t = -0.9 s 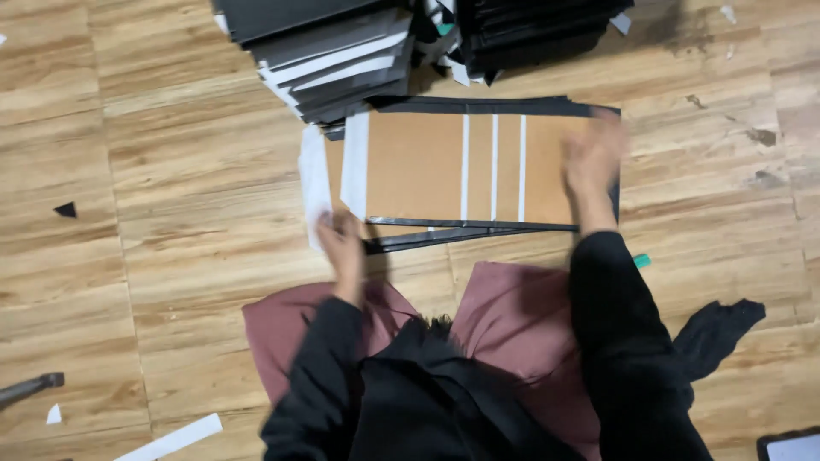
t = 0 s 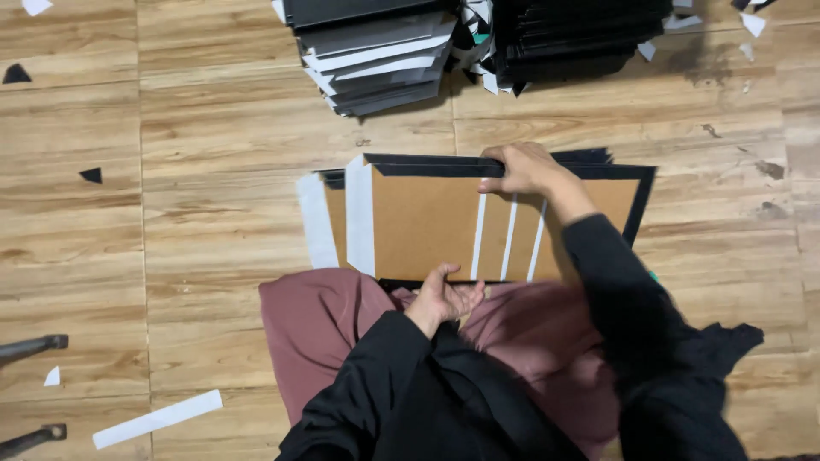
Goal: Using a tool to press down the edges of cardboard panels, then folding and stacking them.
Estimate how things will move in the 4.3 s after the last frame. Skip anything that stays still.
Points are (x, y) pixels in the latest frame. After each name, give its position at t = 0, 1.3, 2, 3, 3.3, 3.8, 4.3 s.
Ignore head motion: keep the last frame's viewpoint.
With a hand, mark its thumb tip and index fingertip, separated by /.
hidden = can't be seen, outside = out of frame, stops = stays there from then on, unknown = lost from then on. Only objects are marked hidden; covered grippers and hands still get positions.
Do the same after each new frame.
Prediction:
stack of brown cardboard panels with black edges: (484, 220) (433, 241) (420, 258) (414, 235) (400, 224) (404, 231) (399, 242)
left hand: (459, 268)/(477, 284) (439, 264)/(429, 235) (314, 299)/(306, 273) (324, 258)/(314, 231) (298, 252)/(288, 231) (329, 261)/(284, 235) (339, 230)/(327, 259)
right hand: (474, 189)/(482, 166) (576, 222)/(603, 186) (556, 246)/(559, 226) (533, 251)/(542, 251) (553, 238)/(554, 232) (537, 246)/(538, 235) (541, 265)/(545, 259)

